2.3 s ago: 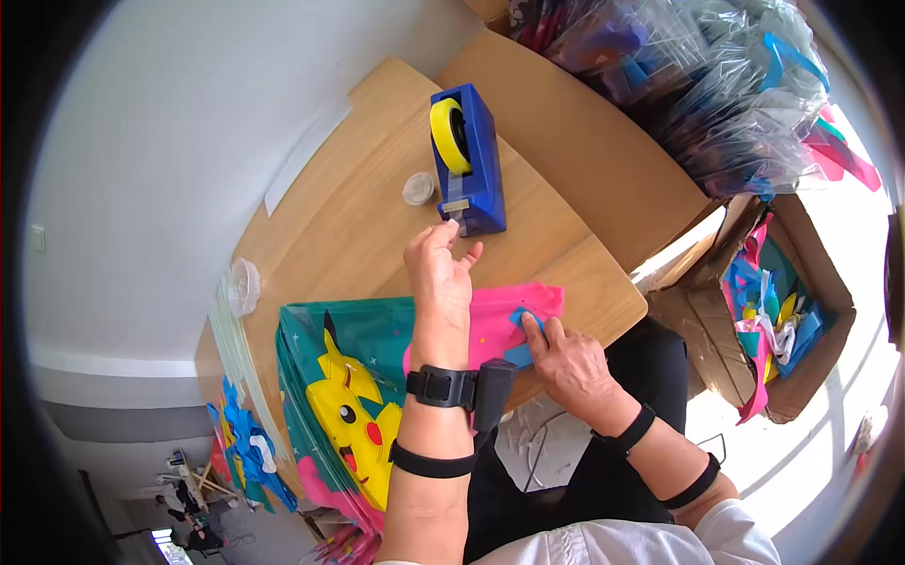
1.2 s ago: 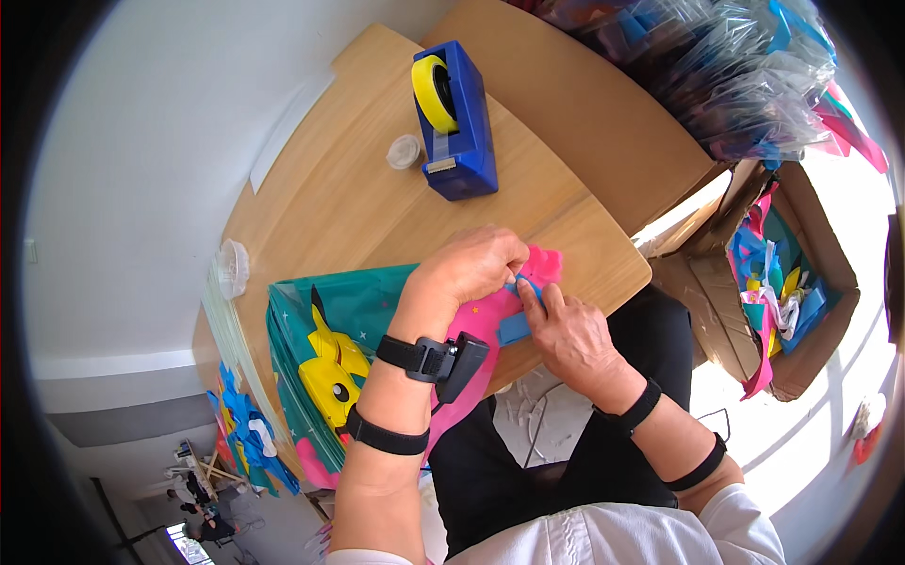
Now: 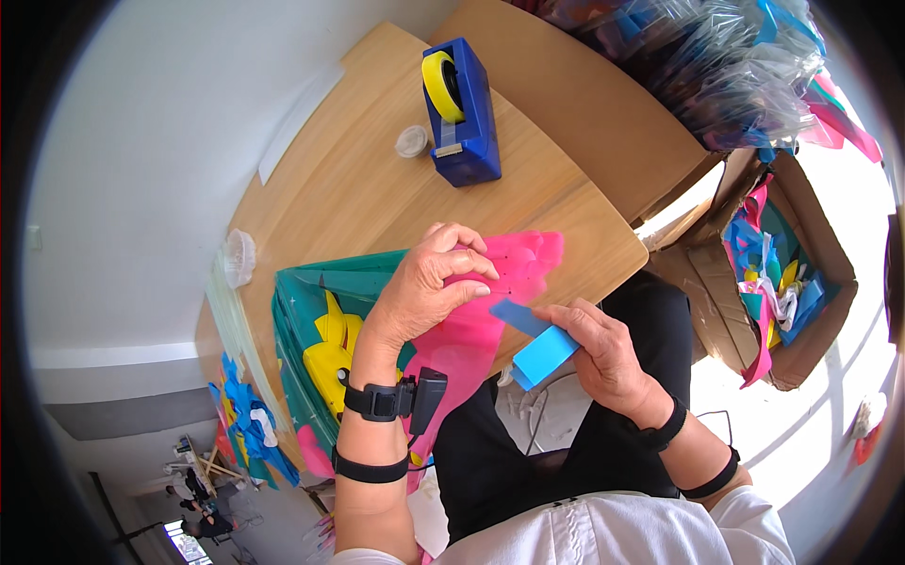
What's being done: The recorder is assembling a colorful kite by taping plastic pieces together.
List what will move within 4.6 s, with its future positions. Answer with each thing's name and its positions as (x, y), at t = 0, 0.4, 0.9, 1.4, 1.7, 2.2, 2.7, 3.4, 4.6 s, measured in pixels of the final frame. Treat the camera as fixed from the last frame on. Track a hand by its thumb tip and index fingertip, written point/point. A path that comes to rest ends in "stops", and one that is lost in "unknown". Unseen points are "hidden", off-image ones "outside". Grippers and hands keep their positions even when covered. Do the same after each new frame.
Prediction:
bunch of blue plastic strips: (543, 353) (542, 395) (571, 327) (544, 335) (552, 325) (509, 301) (514, 294) (511, 301) (514, 303)
teal and pink kite sheet: (403, 332) (394, 342) (371, 418) hidden hidden hidden hidden hidden hidden
left hand: (484, 298)/(492, 273) (476, 335)/(482, 274) (408, 460)/(407, 454) (528, 317)/(519, 333) (517, 315)/(511, 328) (500, 276)/(492, 282) (508, 269)/(494, 278) (412, 141)/(414, 138) (448, 167)/(451, 172)
right hand: (568, 350)/(539, 313) (568, 380)/(531, 358) (560, 326)/(539, 328) (535, 341)/(514, 349) (544, 321)/(524, 329) (541, 323)/(520, 291) (543, 310)/(526, 274) stops

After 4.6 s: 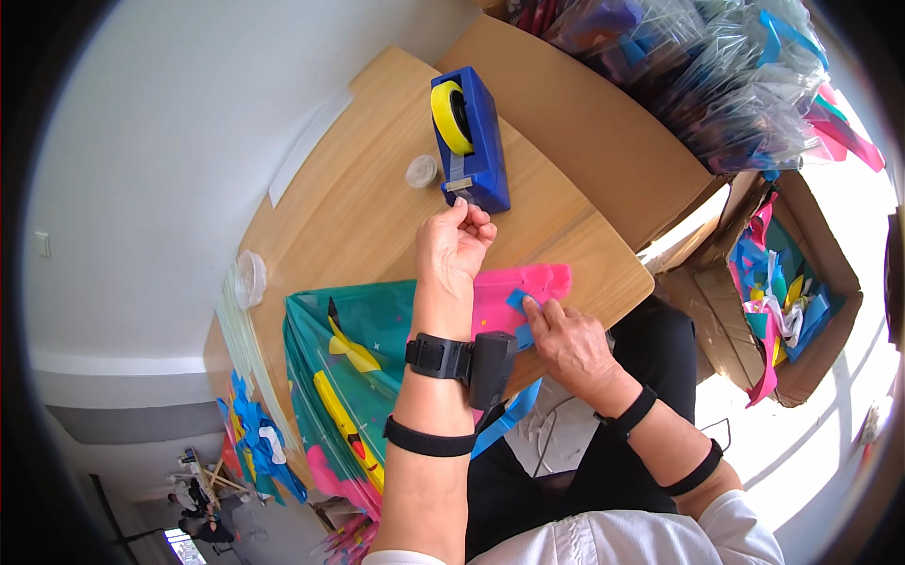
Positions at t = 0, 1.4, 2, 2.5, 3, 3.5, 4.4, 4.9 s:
bunch of blue plastic strips: (525, 331) (525, 331) (573, 337) (555, 347) (551, 343) (555, 337) (554, 320) (560, 330)
teal and pink kite sheet: (396, 339) (396, 343) (386, 402) hidden hidden hidden hidden hidden
left hand: (461, 197)/(464, 203) (473, 265)/(472, 255) (439, 458)/(445, 452) (538, 336)/(534, 345) (528, 332)/(522, 339) (491, 298)/(490, 299) (531, 309)/(525, 310) (535, 323)/(529, 333)
right hand: (547, 336)/(533, 299) (549, 337)/(534, 298) (564, 342)/(545, 322) (543, 355)/(528, 353) (545, 345)/(537, 342) (551, 345)/(544, 341) (549, 328)/(544, 323) (558, 327)/(552, 323)

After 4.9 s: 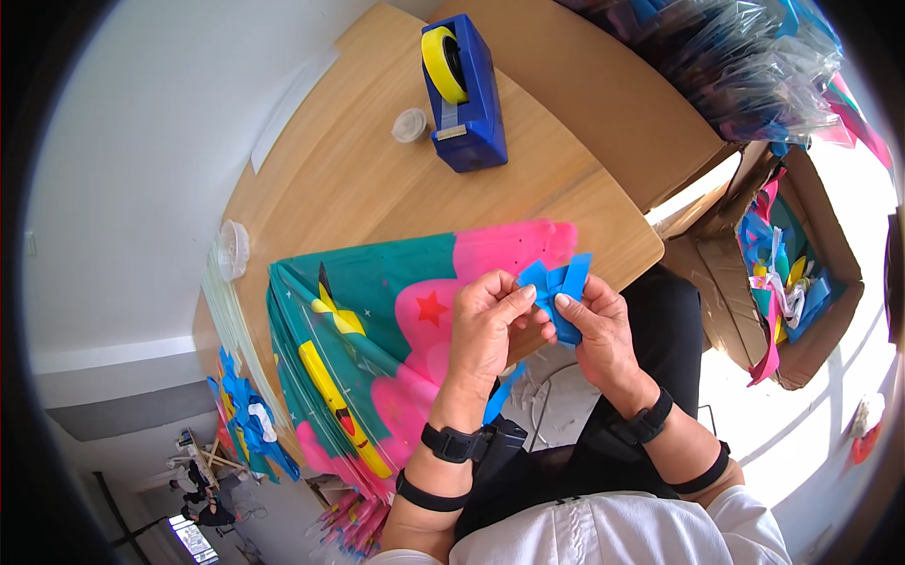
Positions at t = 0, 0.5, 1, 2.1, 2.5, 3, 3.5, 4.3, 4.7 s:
bunch of blue plastic strips: (561, 297) (549, 305) (524, 290) (524, 286) (521, 287) (521, 300) stops
left hand: (534, 288)/(527, 299) (521, 295)/(518, 298) (512, 275)/(504, 278) (510, 294)/(514, 259) (508, 293)/(513, 256) (502, 292)/(513, 257) (418, 163)/(420, 152) (434, 131)/(430, 139) (440, 153)/(444, 161)
right hand: (559, 293)/(553, 288) (555, 317)/(547, 306) (554, 305)/(536, 283) (545, 306)/(535, 281) (545, 307)/(538, 283) (548, 313)/(543, 293) stops

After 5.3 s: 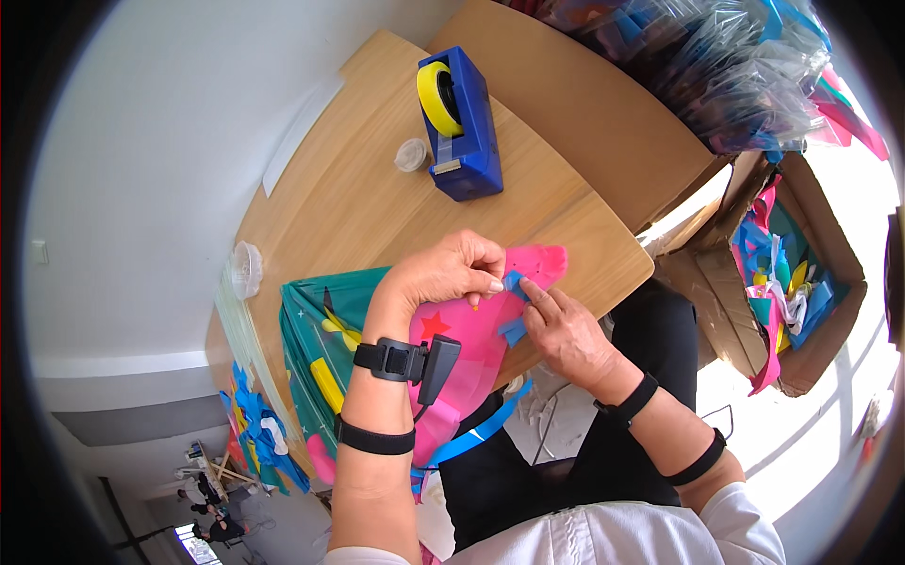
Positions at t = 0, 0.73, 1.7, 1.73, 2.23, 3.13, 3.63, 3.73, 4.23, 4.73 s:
bunch of blue plastic strips: (513, 325) (512, 328) (511, 328) (512, 327) (531, 380) (547, 342) (533, 322) (530, 321) (521, 307) (520, 306)
teal and pink kite sheet: (365, 325) (365, 325) (370, 323) (368, 322) (404, 365) hidden hidden hidden hidden hidden
left hand: (501, 285)/(490, 286) (499, 277)/(497, 267) (471, 256)/(473, 240) (463, 253)/(464, 238) (490, 314)/(499, 277) (533, 322)/(529, 311) (500, 298)/(495, 306) (497, 285)/(492, 293) (501, 271)/(493, 276) (507, 274)/(493, 280)
right hand: (540, 330)/(541, 319) (537, 332)/(538, 317) (541, 332)/(537, 312) (541, 332)/(536, 312) (546, 377)/(536, 353) (542, 345)/(529, 349) (546, 334)/(534, 316) (549, 333)/(531, 307) (542, 319)/(527, 284) (545, 315)/(526, 273)

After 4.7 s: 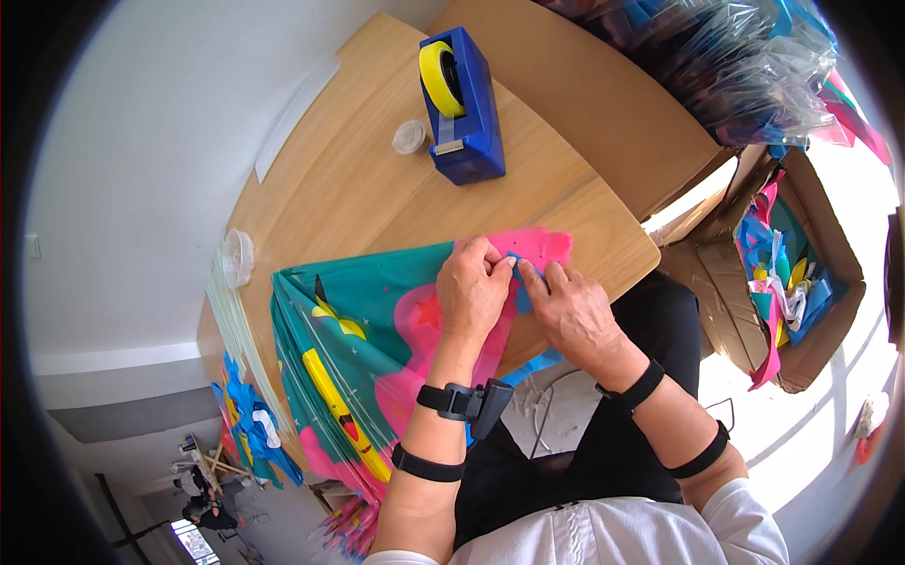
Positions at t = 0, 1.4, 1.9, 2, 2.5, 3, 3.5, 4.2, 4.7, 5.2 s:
bunch of blue plastic strips: (522, 294) (521, 289) (520, 293) (520, 292) (520, 290) (520, 293) (522, 293) (590, 313) (557, 337) (556, 327)
teal and pink kite sheet: (392, 316) (392, 316) (392, 316) (392, 316) (392, 316) (392, 316) (369, 330) (388, 383) hidden hidden
left hand: (508, 261)/(494, 267) (436, 144)/(433, 146) (451, 160)/(456, 166) (451, 160)/(455, 166) (505, 244)/(497, 245) (505, 254)/(500, 247) (469, 239)/(456, 227) (430, 432)/(434, 425) (537, 325)/(532, 336) (535, 311)/(523, 324)
right hand: (548, 304)/(529, 260) (542, 299)/(529, 257) (541, 300)/(528, 260) (542, 299)/(528, 259) (541, 296)/(528, 257) (540, 298)/(527, 257) (544, 303)/(530, 260) (582, 310)/(566, 290) (548, 347)/(533, 341) (549, 335)/(543, 340)

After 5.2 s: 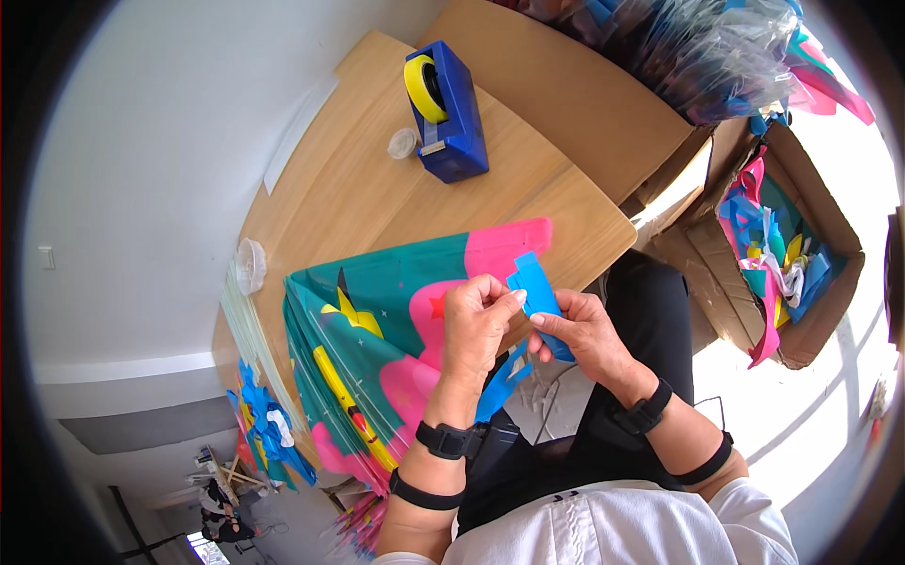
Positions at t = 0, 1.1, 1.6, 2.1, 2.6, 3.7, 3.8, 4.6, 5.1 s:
bunch of blue plastic strips: (542, 307) (533, 296) (528, 294) stops
left hand: (521, 292)/(511, 304) (516, 276)/(510, 281) (521, 265)/(510, 272) (523, 266)/(508, 270) (438, 196)/(437, 193) (432, 164)/(433, 168) (434, 164)/(435, 169) (516, 263)/(509, 257) (517, 257)/(509, 246)
right hand: (534, 313)/(529, 319) (553, 312)/(542, 302) (553, 304)/(544, 279) (550, 300)/(543, 268) (546, 294)/(542, 266) stops

